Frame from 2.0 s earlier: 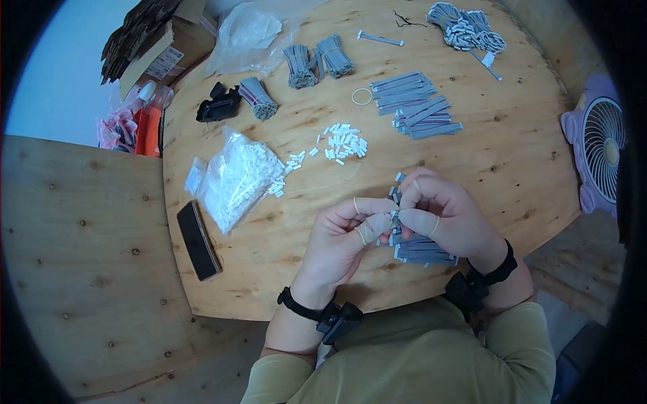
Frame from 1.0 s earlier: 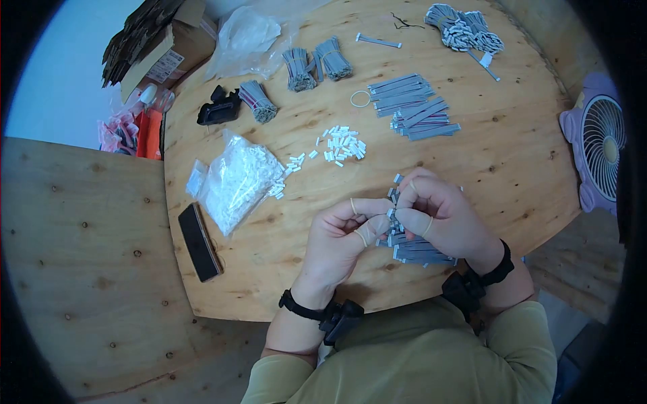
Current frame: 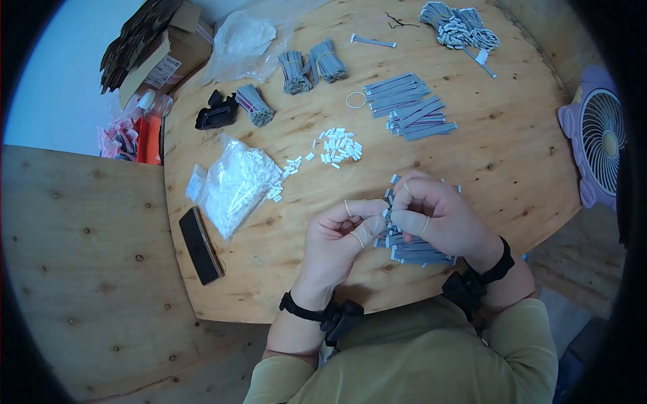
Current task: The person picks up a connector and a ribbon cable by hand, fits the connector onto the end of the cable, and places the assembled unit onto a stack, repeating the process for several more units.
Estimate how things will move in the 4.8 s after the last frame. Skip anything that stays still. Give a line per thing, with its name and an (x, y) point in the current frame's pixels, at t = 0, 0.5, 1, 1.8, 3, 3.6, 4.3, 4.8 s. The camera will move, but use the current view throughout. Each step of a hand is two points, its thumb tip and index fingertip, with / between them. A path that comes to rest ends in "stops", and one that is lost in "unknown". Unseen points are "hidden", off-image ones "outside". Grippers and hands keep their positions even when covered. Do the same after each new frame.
gray ribbon cable: hidden hidden hidden hidden (422, 137) (432, 147) (401, 186) (393, 203)
small white connector: hidden hidden hidden hidden hidden (332, 160) (376, 201) (377, 199)
left hand: (380, 223)/(380, 207) (381, 224)/(381, 207) (380, 227)/(381, 211) (378, 218)/(381, 205) (328, 174)/(326, 172) (334, 166)/(328, 167) (371, 203)/(373, 197) (376, 211)/(378, 201)
right hand: (397, 217)/(402, 220) (396, 221)/(401, 224) (395, 222)/(400, 225) (396, 216)/(399, 221) (432, 142)/(436, 136) (434, 154)/(434, 151) (404, 192)/(403, 193) (398, 207)/(398, 210)

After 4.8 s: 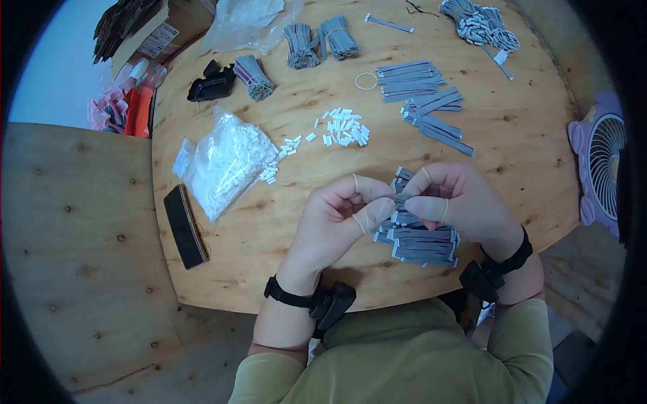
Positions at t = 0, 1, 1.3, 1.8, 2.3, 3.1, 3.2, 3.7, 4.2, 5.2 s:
left hand: (386, 206)/(389, 194) (381, 192)/(389, 190) (381, 192)/(391, 188) (379, 199)/(386, 186) (382, 202)/(389, 192) (387, 209)/(392, 186) stops

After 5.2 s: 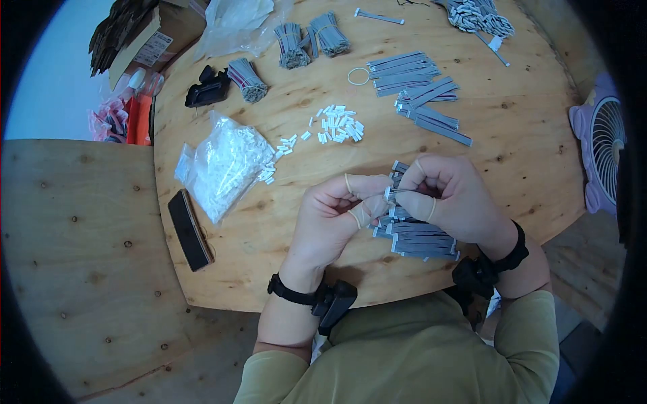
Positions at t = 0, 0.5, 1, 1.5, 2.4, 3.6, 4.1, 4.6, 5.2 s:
gray ribbon cable: (400, 194) (399, 196) (400, 197) (400, 197) (401, 194) (398, 193) (399, 192) (402, 197) (408, 207)
right hand: (403, 201)/(406, 201) (403, 203)/(404, 201) (403, 207)/(404, 205) (403, 204)/(405, 204) (402, 200)/(405, 200) (400, 200)/(401, 198) (399, 186)/(400, 191) (403, 191)/(406, 194) (403, 194)/(406, 194)

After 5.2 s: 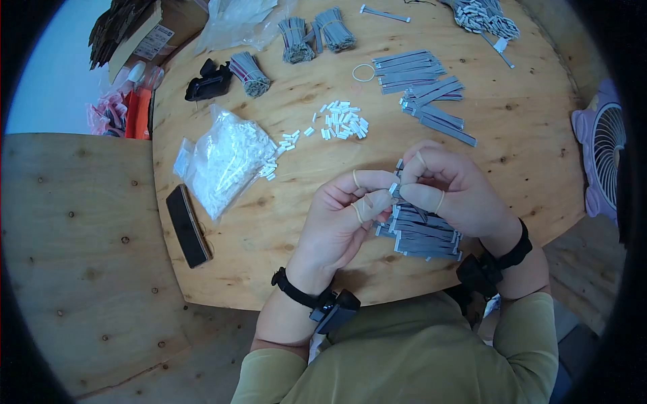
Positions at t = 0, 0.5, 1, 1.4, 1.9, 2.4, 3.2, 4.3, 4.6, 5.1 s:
gray ribbon cable: (414, 206) (413, 203) (413, 199) (414, 200) (410, 199) (408, 201) (420, 163) (403, 190) (401, 195) (403, 190)
left hand: (383, 197)/(392, 179) (387, 199)/(392, 178) (388, 199)/(392, 177) (389, 198)/(394, 178) (388, 201)/(393, 181) (387, 204)/(394, 186) (390, 192)/(390, 190) (371, 185)/(383, 182) (373, 189)/(387, 188) (373, 190)/(387, 189)
right hand: (410, 193)/(413, 193) (409, 192)/(413, 194) (409, 193)/(415, 193) (410, 193)/(417, 191) (407, 196)/(413, 199) (404, 196)/(412, 198) (444, 149)/(435, 140) (413, 199)/(410, 197) (410, 205)/(409, 201) (411, 196)/(412, 194)

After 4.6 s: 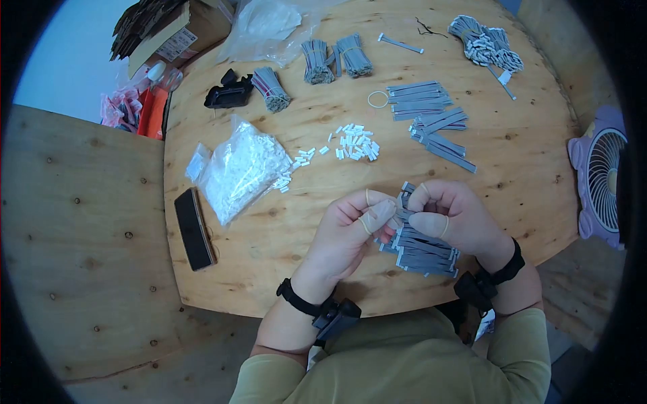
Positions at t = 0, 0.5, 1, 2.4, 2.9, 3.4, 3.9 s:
gray ribbon cable: (408, 212) (410, 208) (409, 208) (418, 186) (422, 188) (414, 198) (409, 209)
small white connector: hidden hidden hidden (347, 155) (383, 191) (391, 203) (397, 207)
left hand: (384, 205)/(396, 205) (384, 206)/(396, 206) (389, 208)/(398, 205) (346, 162)/(340, 155) (375, 199)/(381, 184) (385, 200)/(394, 196) (387, 209)/(396, 199)
right hand: (415, 220)/(414, 217) (417, 213)/(417, 212) (414, 215)/(415, 214) (416, 195)/(419, 197) (419, 200)/(421, 200) (417, 206)/(418, 202) (414, 219)/(415, 214)

